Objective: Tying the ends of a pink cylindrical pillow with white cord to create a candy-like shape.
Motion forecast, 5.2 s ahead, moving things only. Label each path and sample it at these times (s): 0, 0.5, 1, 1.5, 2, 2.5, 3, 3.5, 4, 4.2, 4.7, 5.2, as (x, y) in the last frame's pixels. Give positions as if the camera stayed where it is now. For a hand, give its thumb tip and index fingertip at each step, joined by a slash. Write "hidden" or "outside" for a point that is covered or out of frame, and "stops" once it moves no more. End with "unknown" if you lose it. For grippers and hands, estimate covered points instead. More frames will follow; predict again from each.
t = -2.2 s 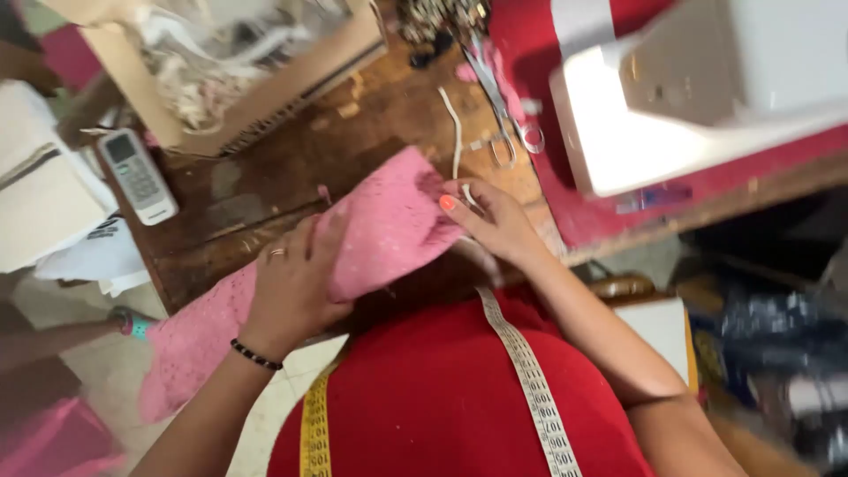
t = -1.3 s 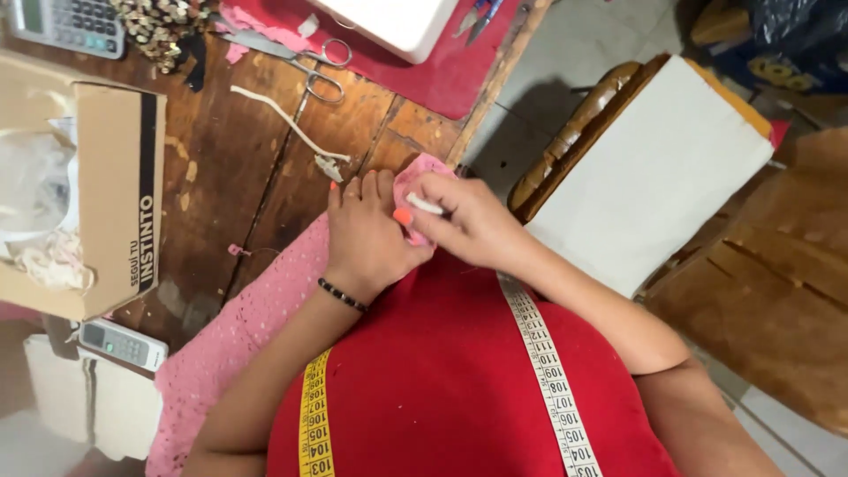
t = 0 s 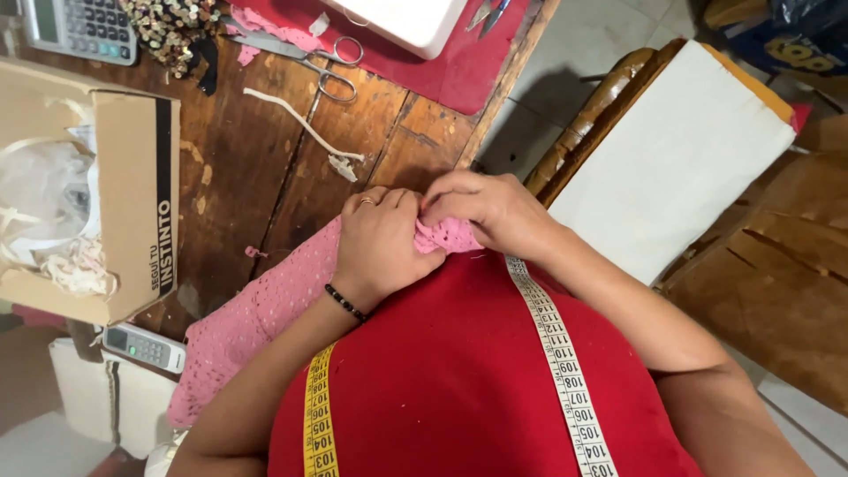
left hand: (447, 256)/(417, 210) (440, 250)/(425, 219) (438, 249)/(423, 214) (448, 251)/(424, 201) (434, 234)/(423, 226) (434, 231)/(426, 228) (431, 235)/(421, 229) (431, 236)/(416, 225) (425, 226)/(400, 214) (423, 228)/(408, 213) (417, 231)/(404, 213) (409, 229)/(401, 207)
right hand: (447, 214)/(428, 219) (462, 217)/(472, 197) (472, 201)/(469, 200) (441, 206)/(431, 210) (446, 218)/(454, 215) (423, 244)/(414, 242) (458, 256)/(440, 248) (428, 189)/(422, 187) (400, 199)/(408, 178) (411, 205)/(417, 197) (452, 152)/(421, 140) (443, 161)/(409, 124)

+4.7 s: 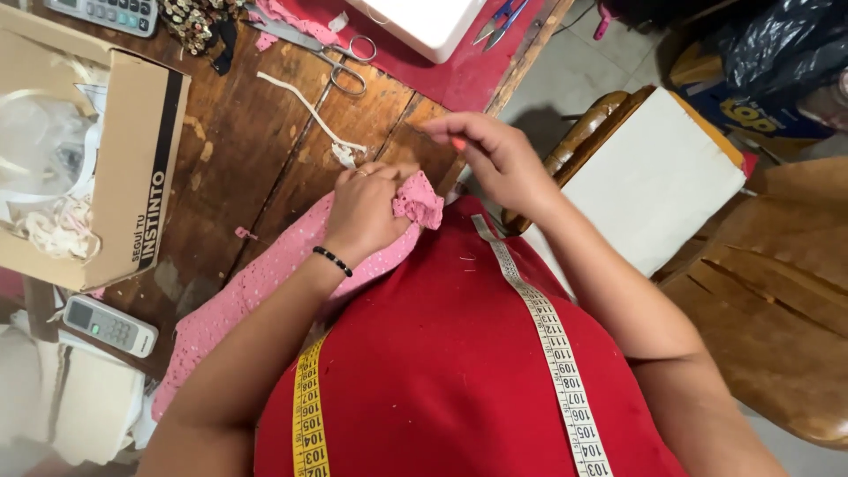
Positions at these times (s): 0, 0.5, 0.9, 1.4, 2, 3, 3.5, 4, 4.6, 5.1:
pink lace cylindrical pillow: (285, 262) (278, 272) (281, 268) (280, 248) (297, 283) (278, 281) (229, 273) (228, 292) (250, 302) (245, 310)
short white cord: hidden (424, 160) (447, 192) hidden hidden hidden (366, 209) (356, 193) (366, 186) (357, 179)
left hand: (411, 221)/(399, 205) (402, 221)/(396, 201) (408, 213)/(407, 174) (424, 215)/(390, 182) (397, 210)/(375, 170) (377, 178)/(382, 191) (362, 206)/(363, 218) (364, 208)/(368, 215) (363, 213)/(366, 215) (357, 205)/(360, 205)
right hand: (456, 140)/(429, 126) (445, 150)/(417, 113) (433, 218)/(436, 225) (421, 243)/(417, 239) (383, 233)/(390, 233) (371, 231)/(370, 224) (361, 203)/(357, 196) (345, 180)/(344, 178) (386, 158)/(391, 164) (364, 191)/(367, 188)

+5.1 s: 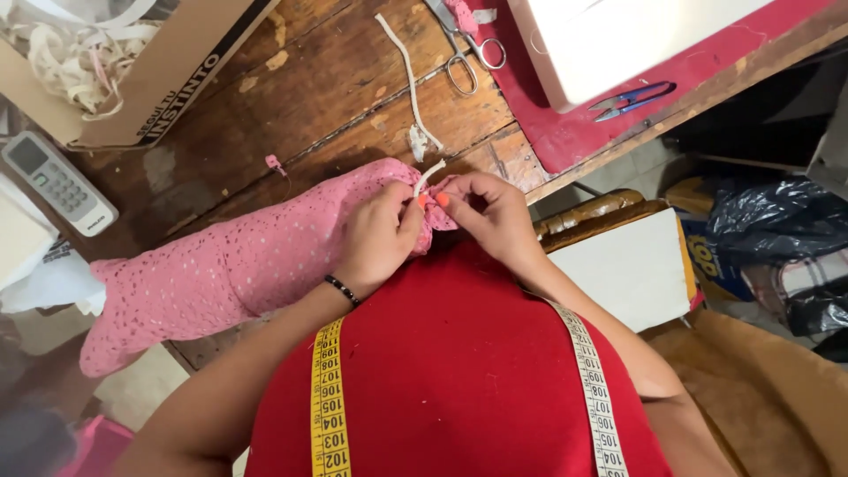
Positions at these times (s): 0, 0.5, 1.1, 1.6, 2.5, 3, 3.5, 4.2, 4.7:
pink lace cylindrical pillow: (258, 258) (253, 254) (252, 241) (256, 236) (300, 215) (312, 206) (306, 206) (276, 216) (274, 223)
left hand: (416, 204)/(413, 203) (423, 201)/(419, 200) (423, 207)/(416, 208) (427, 206)/(420, 205) (427, 200)/(429, 204) (428, 195)/(427, 204) (427, 203)/(423, 207) (422, 186)/(419, 198) (426, 203)/(416, 203)
right hand: (437, 201)/(440, 198) (444, 188)/(444, 189) (489, 163)/(479, 209) (435, 196)/(446, 212) (446, 178)/(435, 173) (485, 184)/(465, 158) (458, 147)/(446, 149) (446, 211)/(448, 205) (450, 243)/(467, 212)

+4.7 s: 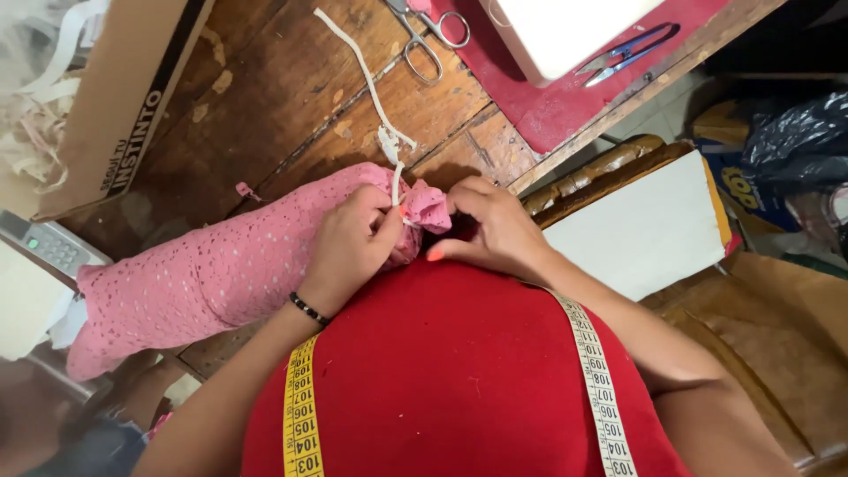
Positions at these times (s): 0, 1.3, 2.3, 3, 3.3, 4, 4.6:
pink lace cylindrical pillow: (241, 268) (262, 260) (254, 265) (221, 275) (220, 279) (268, 208) (304, 209)
short white cord: (396, 188) (401, 185) (400, 193) (414, 202) (414, 209) (485, 187) (489, 216)
left hand: (401, 213)/(392, 213) (409, 218)/(410, 222) (412, 230)/(405, 223) (403, 223)/(406, 221) (406, 224)/(409, 218) (477, 207)/(470, 214) (478, 222)/(478, 212)
right hand: (430, 255)/(447, 216) (432, 221)/(425, 214) (438, 217)/(425, 190) (418, 220)/(416, 184) (399, 231)/(396, 211) (480, 227)/(491, 222) (491, 207)/(488, 203)

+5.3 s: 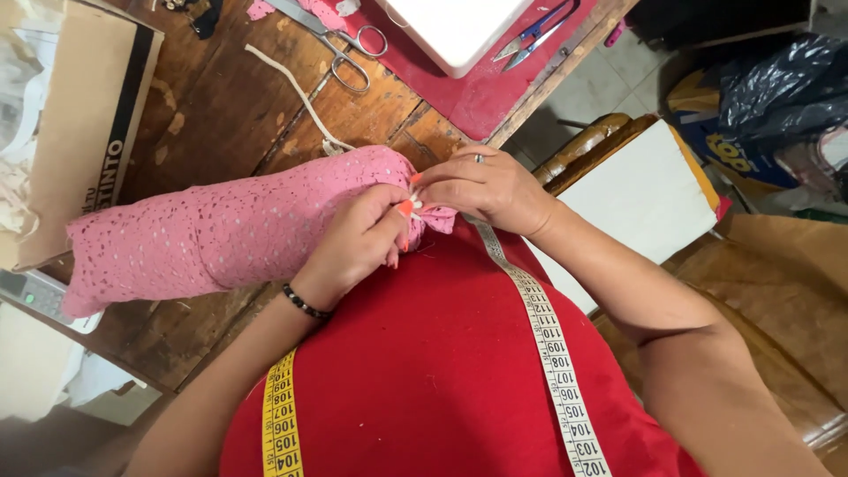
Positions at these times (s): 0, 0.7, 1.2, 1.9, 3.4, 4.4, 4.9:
pink lace cylindrical pillow: (241, 231) (230, 236) (226, 230) (223, 232) (304, 227) (284, 260) (303, 230)
short white cord: (415, 203) (415, 197) (419, 224) (413, 202) (427, 204) (405, 150) (401, 143)
left hand: (403, 208)/(418, 208) (403, 225)/(400, 220) (414, 251)/(403, 259) (402, 244)/(387, 241) (410, 163)/(414, 155) (399, 134)/(410, 122) (393, 129)/(424, 105)
right hand: (430, 207)/(416, 198) (419, 181)/(425, 177) (450, 103)/(433, 118) (402, 187)/(404, 180) (461, 215)/(460, 216) (421, 185)/(422, 180) (409, 153)/(431, 140)

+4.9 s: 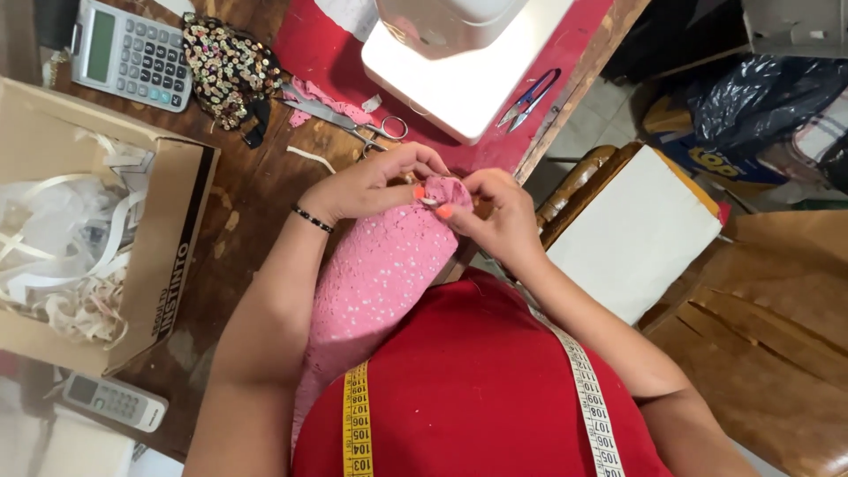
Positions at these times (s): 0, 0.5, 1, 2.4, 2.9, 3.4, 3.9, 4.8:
pink lace cylindrical pillow: (364, 289) (356, 276) (366, 272) (341, 311) (332, 313) (299, 352) (306, 381) (319, 365)
short white cord: (429, 201) (437, 209) (444, 215) (409, 205) (400, 203) (409, 199) (416, 194) (432, 183)
left hand: (425, 191)/(447, 168) (410, 186)/(418, 186) (406, 180)/(406, 180) (374, 187)/(389, 168) (384, 180)/(391, 146) (282, 306)/(247, 250) (348, 432)/(260, 394) (318, 392)/(314, 381)
right hand: (440, 209)/(457, 194) (434, 220)/(434, 211) (448, 190)/(439, 181) (425, 204)/(428, 191) (408, 207)/(416, 183) (475, 199)/(474, 176) (441, 241)/(428, 230) (439, 226)/(438, 168)

